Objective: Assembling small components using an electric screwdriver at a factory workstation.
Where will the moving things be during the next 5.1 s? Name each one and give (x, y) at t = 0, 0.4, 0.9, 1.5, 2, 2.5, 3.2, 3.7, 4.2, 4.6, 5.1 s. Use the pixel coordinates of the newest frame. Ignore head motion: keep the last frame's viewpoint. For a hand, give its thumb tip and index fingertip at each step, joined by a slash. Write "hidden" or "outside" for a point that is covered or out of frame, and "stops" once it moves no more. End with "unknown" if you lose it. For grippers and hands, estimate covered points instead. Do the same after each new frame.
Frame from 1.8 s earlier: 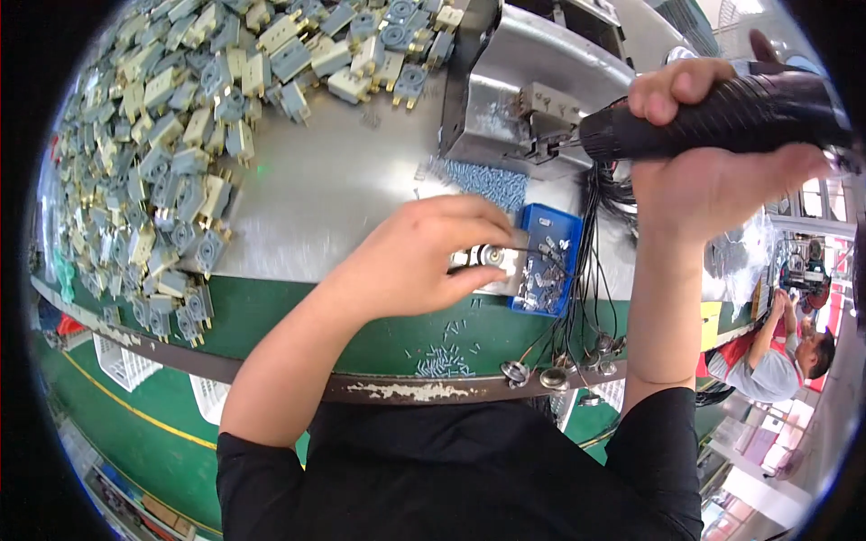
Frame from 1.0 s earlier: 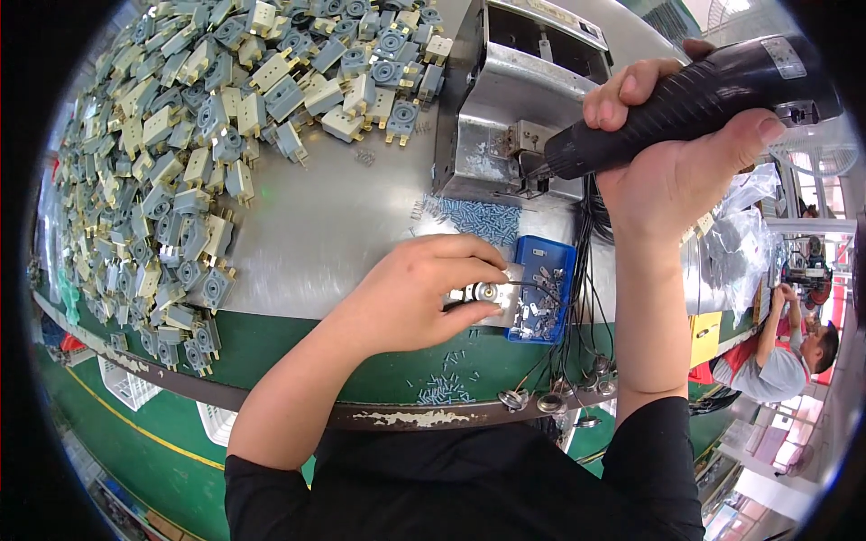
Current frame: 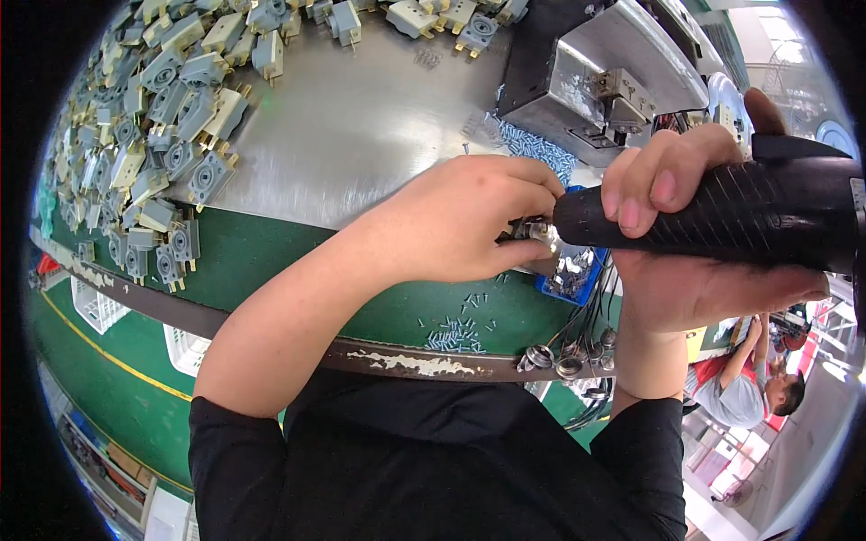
black electric screwdriver: (717, 214) (708, 213) (698, 240) (763, 171) (712, 102) stops
assembled thermostat with black lead: (536, 231) (531, 228) (525, 228) (531, 231) (525, 246) (532, 232) (769, 147) (754, 173) stops
left hand: (543, 253)/(548, 218) (543, 252)/(546, 216) (540, 253)/(541, 219) (531, 254)/(559, 214) (528, 266)/(546, 238) (532, 243)/(547, 217) (519, 275)/(516, 214) (528, 306)/(521, 274) (525, 304)/(533, 287) (526, 302)/(537, 288) (543, 269)/(543, 246)
right hand: (830, 320)/(726, 68) (820, 348)/(722, 62) (777, 425)/(734, 90) (838, 290)/(797, 99) (601, 269)/(622, 210) (540, 258)/(563, 218) (749, 145)/(757, 165) (644, 230)/(643, 241) (604, 241)/(607, 249) (707, 264)/(687, 239) (567, 251)/(574, 241)

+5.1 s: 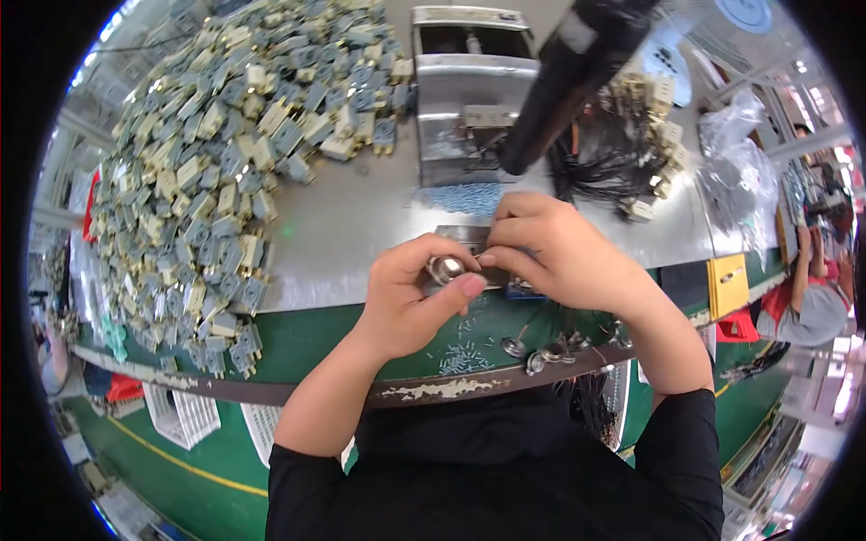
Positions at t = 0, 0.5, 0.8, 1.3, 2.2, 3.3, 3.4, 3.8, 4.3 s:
round metal capsule with black lead: (447, 269) (433, 279) (451, 268) (476, 265) (484, 297) (458, 225) (455, 230) (476, 271) (471, 244)
left hand: (474, 279)/(471, 263) (412, 237)/(438, 286) (439, 238)/(465, 263) (478, 267)/(493, 251) (486, 331)/(486, 288) (442, 235)/(449, 223) (436, 233)/(442, 223) (461, 268)/(491, 281) (481, 251)/(479, 231)
right hand: (491, 259)/(497, 249) (492, 274)/(486, 262) (507, 256)/(503, 247) (517, 245)/(512, 246) (509, 288)/(516, 281) (502, 273)/(472, 234) (498, 270)/(469, 230) (517, 270)/(492, 251) (510, 266)/(481, 222)

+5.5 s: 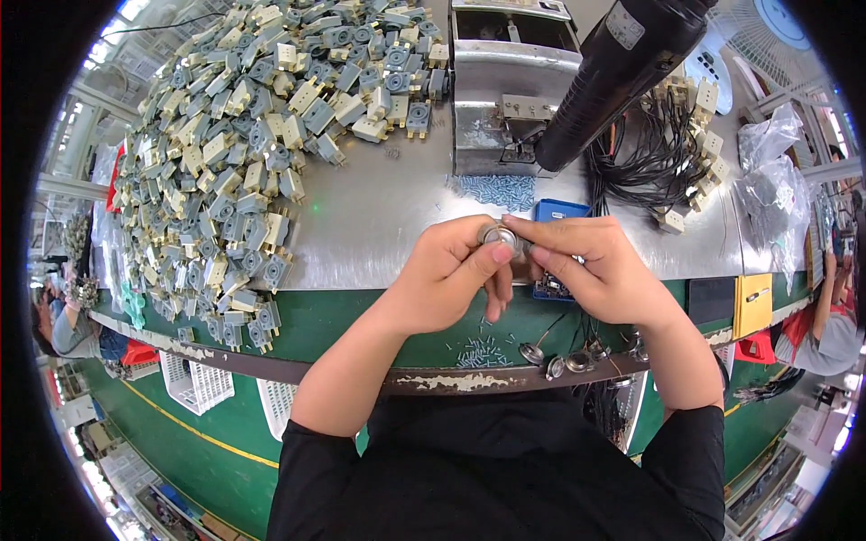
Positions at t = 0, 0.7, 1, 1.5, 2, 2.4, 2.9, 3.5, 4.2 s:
round metal capsule with black lead: (499, 242) (569, 263) (557, 267) (572, 246) (590, 254) (613, 266) (598, 296) (603, 297) (564, 285)
gray and cream thermostat housing: hidden hidden hidden (277, 269) (315, 257) (417, 252) (463, 241) (505, 253) (507, 252)
left hand: (509, 242)/(514, 264) (327, 210)/(310, 184) (279, 208)/(272, 184) (271, 287)/(251, 254) (317, 282)/(293, 266) (408, 269)/(389, 229) (475, 252)/(483, 215) (500, 263)/(507, 238) (360, 219)/(355, 205)
right hand: (541, 256)/(504, 222) (584, 252)/(570, 229) (576, 243)/(577, 236) (581, 224)/(580, 214) (589, 229)/(585, 218) (590, 232)/(581, 215) (587, 239)/(576, 224) (588, 240)/(581, 228) (590, 267)/(575, 260)

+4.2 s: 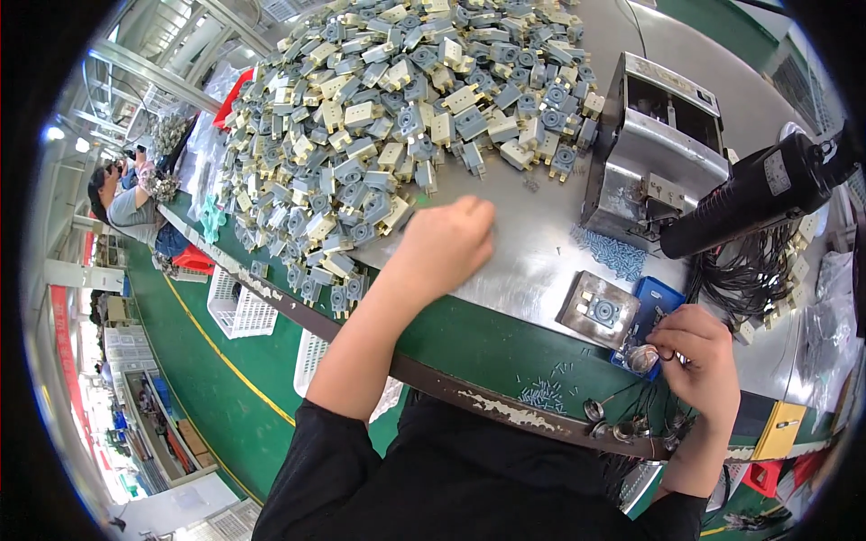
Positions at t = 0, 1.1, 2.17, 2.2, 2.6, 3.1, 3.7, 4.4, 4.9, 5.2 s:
black electric screwdriver: (751, 193) (751, 193) (751, 193) (751, 193) (751, 193) (751, 193) (751, 193) (751, 195) (768, 168) (762, 162)
round metal capsule with black lead: (641, 358) (673, 308) (604, 309) stops
left hand: (486, 232)/(484, 217) (599, 325)/(602, 301) (599, 327)/(616, 299) (599, 328)/(616, 300) (596, 328)/(613, 303) (600, 327)/(616, 301) (603, 326)/(613, 296) (600, 325)/(620, 303) (600, 332)/(621, 310) (600, 332)/(622, 309)
right hand: (668, 350)/(659, 339) (680, 330)/(668, 307) (636, 330)/(628, 310) (637, 332)/(628, 310) (653, 324)/(636, 307) (646, 308)/(635, 293) (632, 306)/(632, 270) (805, 243)/(760, 138) unknown

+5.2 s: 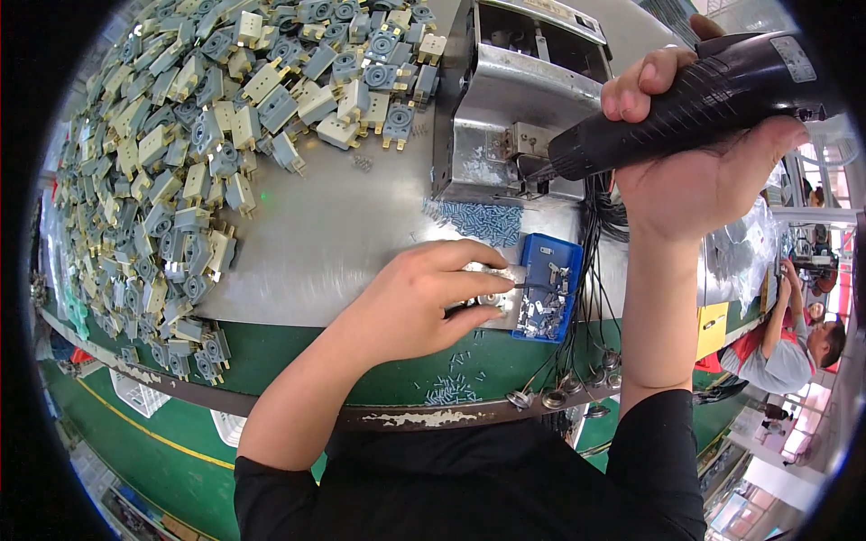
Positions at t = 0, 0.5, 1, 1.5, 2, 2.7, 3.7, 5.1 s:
black electric screwdriver: (687, 107) (690, 97) (688, 231) (684, 242) (676, 261) (676, 276) (686, 94) (685, 177)
gray and cream thermostat housing: (479, 298) (480, 301) (484, 294) (485, 296) (485, 295) (482, 292) (478, 297) (455, 290)
left hand: (489, 317)/(508, 286) (489, 318)/(507, 290) (494, 307)/(507, 283) (491, 310)/(505, 283) (493, 307)/(506, 282) (492, 307)/(505, 282) (492, 313)/(505, 283) (490, 303)/(486, 286)
right hand: (804, 113)/(684, 29) (808, 184)/(672, 21) (810, 387)/(650, 99) (797, 384)/(647, 127) (773, 402)/(647, 159) (755, 456)/(628, 158) (811, 138)/(663, 22) (845, 340)/(592, 55)

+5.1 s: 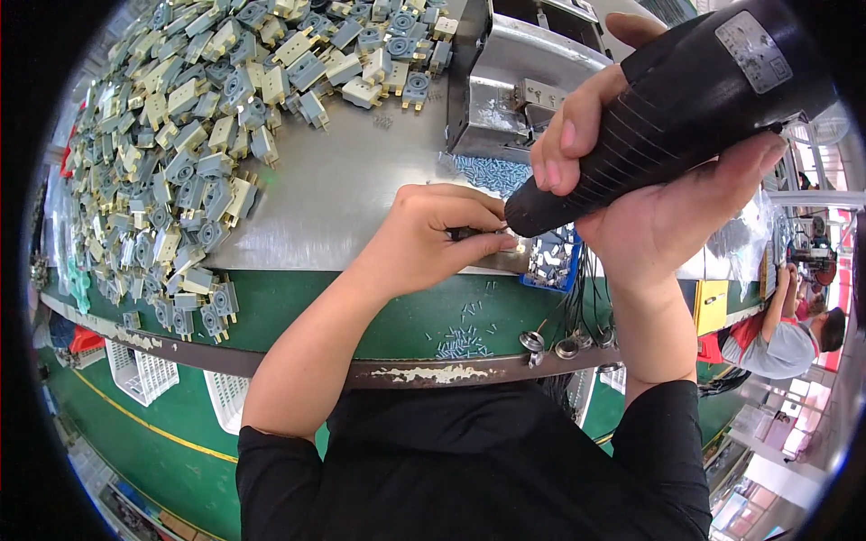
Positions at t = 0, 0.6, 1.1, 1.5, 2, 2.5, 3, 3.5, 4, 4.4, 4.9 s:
black electric screwdriver: (670, 119) (686, 137) (683, 137) (613, 148) (595, 165) (603, 178) (599, 204) (667, 122) (698, 90) stops
round metal capsule with black lead: (484, 230) (487, 232) (492, 232) (495, 233) (499, 233) (502, 233) (501, 234) (506, 240) (488, 250) (489, 236) (553, 257)
gray and cream thermostat housing: (468, 233) (471, 235) (479, 235) (485, 235) (491, 236) (494, 237) (493, 237) (492, 242) (476, 255) (474, 239) (544, 261)
left hand: (502, 246)/(498, 229) (500, 247)/(498, 228) (504, 248)/(501, 234) (508, 256)/(508, 226) (511, 253)/(507, 223) (511, 252)/(504, 224) (510, 251)/(504, 223) (500, 254)/(510, 222) (491, 268)/(489, 247) (483, 247)/(474, 219) (509, 299)/(502, 228)
right hand: (815, 164)/(581, 12) (822, 202)/(575, 26) (813, 212)/(585, 33) (798, 246)/(573, 23) (792, 231)/(569, 48) (797, 214)/(578, 62) (767, 169)/(527, 58) (661, 98)/(596, 102) (594, 187)/(621, 112) (506, 272)/(518, 238) (557, 272)/(576, 242)

